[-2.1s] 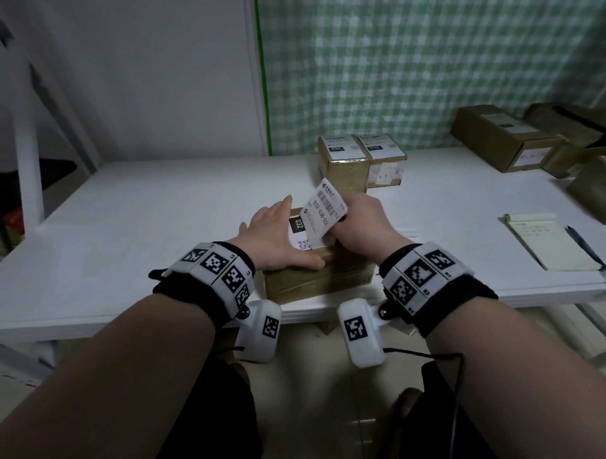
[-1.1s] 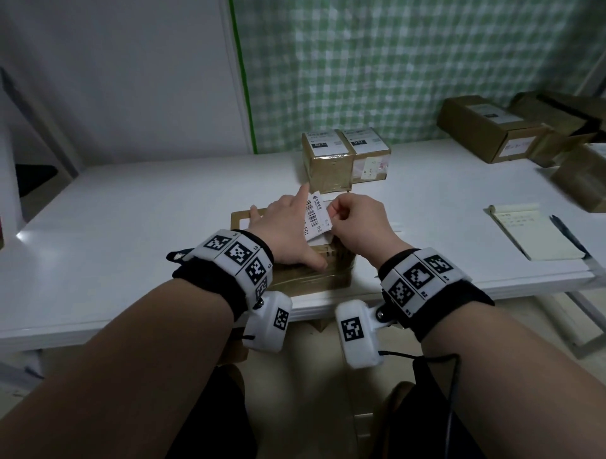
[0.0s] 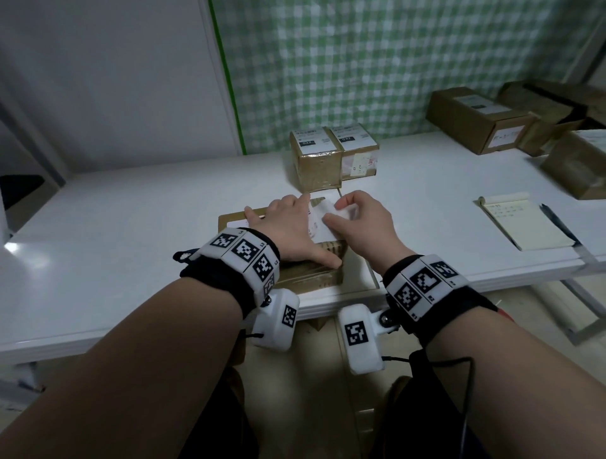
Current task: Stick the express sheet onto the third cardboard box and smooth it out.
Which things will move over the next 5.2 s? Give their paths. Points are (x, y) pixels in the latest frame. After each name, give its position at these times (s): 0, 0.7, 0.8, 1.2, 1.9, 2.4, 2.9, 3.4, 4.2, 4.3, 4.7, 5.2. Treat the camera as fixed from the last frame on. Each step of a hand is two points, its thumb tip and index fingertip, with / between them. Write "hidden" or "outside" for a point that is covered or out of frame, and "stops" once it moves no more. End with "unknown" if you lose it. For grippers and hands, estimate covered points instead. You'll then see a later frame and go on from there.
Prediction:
flat brown cardboard box: (287, 248) (285, 246) (285, 246) (285, 246) (279, 259) (281, 257) (281, 254) (286, 252) (284, 255) (284, 254) (289, 253) (289, 243)
white printed express sheet: (308, 222) (282, 227) (281, 227) (280, 228) (262, 238) (263, 241) (277, 239) (282, 239) (281, 244) (282, 243) (288, 243) (286, 233)
translucent label backing paper: (327, 206) (378, 197) (377, 203) (382, 222) stops
left hand: (341, 262)/(308, 193) (341, 260)/(308, 197) (341, 261)/(308, 197) (342, 261)/(303, 195) (270, 276)/(240, 208) (270, 282)/(239, 205) (274, 286)/(242, 208) (275, 289)/(243, 209) (278, 294)/(248, 209) (279, 293)/(248, 208) (279, 296)/(248, 209) (276, 276)/(264, 196)
right hand: (327, 212)/(337, 205) (387, 205)/(391, 196) (382, 212)/(391, 194) (367, 198)/(364, 192) (251, 195)/(258, 172) (256, 204)/(265, 185) (287, 192)/(297, 175) (313, 174)/(326, 154) (285, 188)/(292, 169) (295, 186)/(301, 168) (326, 183)/(330, 165) (322, 209)/(325, 190)

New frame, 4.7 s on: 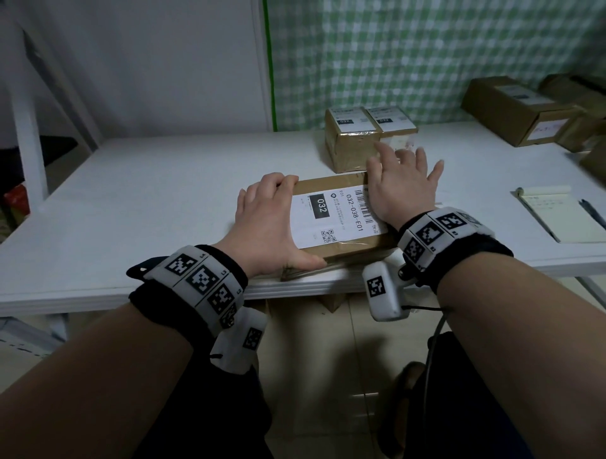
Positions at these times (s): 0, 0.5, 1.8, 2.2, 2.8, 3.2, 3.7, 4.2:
left hand: (327, 264)/(297, 178) (322, 245)/(311, 167) (340, 178)/(300, 145) (385, 176)/(366, 143) (324, 174)/(299, 143) (326, 265)/(303, 166) (320, 264)/(290, 169) (318, 262)/(295, 176)
right hand: (376, 159)/(378, 142) (370, 184)/(371, 166) (377, 189)/(376, 174) (377, 190)/(373, 174) (377, 191)/(374, 174) (378, 193)/(376, 173) (306, 181)/(314, 155) (349, 175)/(355, 149)

